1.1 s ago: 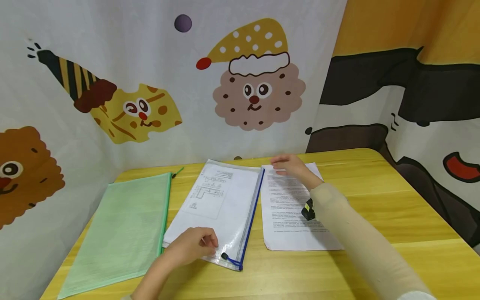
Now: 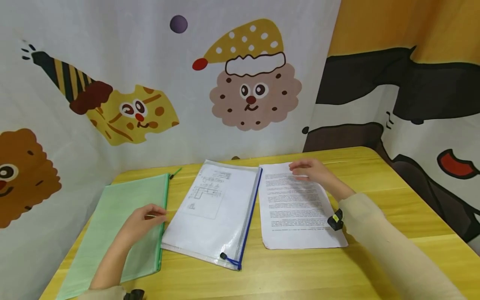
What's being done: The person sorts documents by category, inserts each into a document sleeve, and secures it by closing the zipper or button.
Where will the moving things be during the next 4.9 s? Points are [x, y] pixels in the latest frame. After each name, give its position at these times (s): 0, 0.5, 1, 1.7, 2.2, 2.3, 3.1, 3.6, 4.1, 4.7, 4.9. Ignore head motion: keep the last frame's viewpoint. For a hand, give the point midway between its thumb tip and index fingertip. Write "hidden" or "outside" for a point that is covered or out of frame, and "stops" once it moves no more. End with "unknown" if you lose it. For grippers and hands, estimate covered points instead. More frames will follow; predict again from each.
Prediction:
green zippered document sleeve: [116, 228] [118, 227] [117, 226] [117, 222] [127, 218] [128, 217] [141, 219] [150, 218] stops
printed text document: [297, 206] [297, 206] [297, 206] [301, 205] [303, 205] [301, 202] [297, 173] [282, 173] [262, 188] [248, 207] [243, 213]
left hand: [167, 217] [162, 222] [151, 226] [142, 223] [150, 227] [152, 228] [165, 230] [171, 231] unknown
right hand: [293, 169] [306, 171] [324, 180] [319, 197] [317, 187] [319, 183] [327, 158] [312, 157] [289, 170] [271, 183] [267, 186]

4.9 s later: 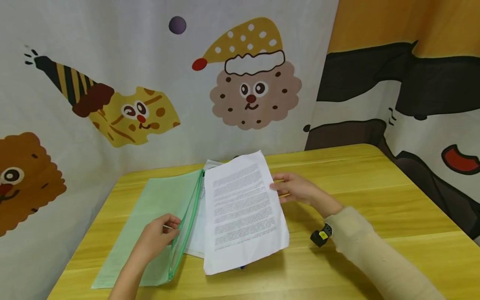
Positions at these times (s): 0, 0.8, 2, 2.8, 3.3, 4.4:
green zippered document sleeve: [154, 217] [154, 217] [154, 216] [156, 216] [159, 215] [165, 210]
printed text document: [241, 212] [239, 227] [221, 213] [204, 215] [193, 214] [174, 208]
left hand: [180, 229] [180, 229] [185, 229] [187, 227] [188, 224] [195, 218]
right hand: [269, 185] [261, 194] [251, 190] [225, 196] [213, 199] [200, 205]

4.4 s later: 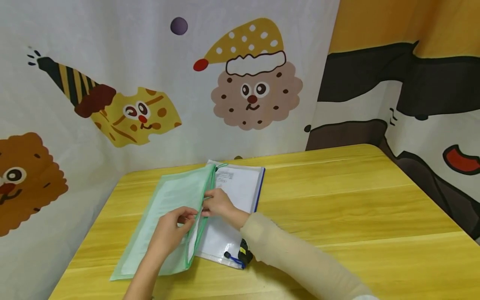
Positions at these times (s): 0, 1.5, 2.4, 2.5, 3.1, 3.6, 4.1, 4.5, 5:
green zippered document sleeve: [167, 210] [166, 210] [165, 212] [165, 212] [156, 216] stops
printed text document: [175, 208] [170, 209] [167, 210] [166, 211] [156, 217] stops
left hand: [196, 218] [189, 220] [184, 227] [184, 229] [203, 197] [213, 183] [215, 182] [211, 191] [208, 191]
right hand: [201, 205] [227, 166] [214, 169] [214, 169] [213, 172] [213, 172] [213, 174] stops

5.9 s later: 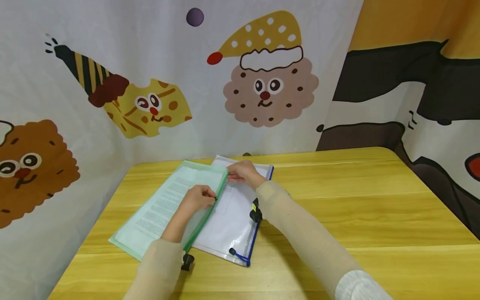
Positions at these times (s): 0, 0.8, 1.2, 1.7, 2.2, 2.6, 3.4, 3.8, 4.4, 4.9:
left hand: [214, 201] [208, 213] [206, 219] [199, 230] [190, 245] [179, 262] [145, 299] outside [148, 259] [155, 243]

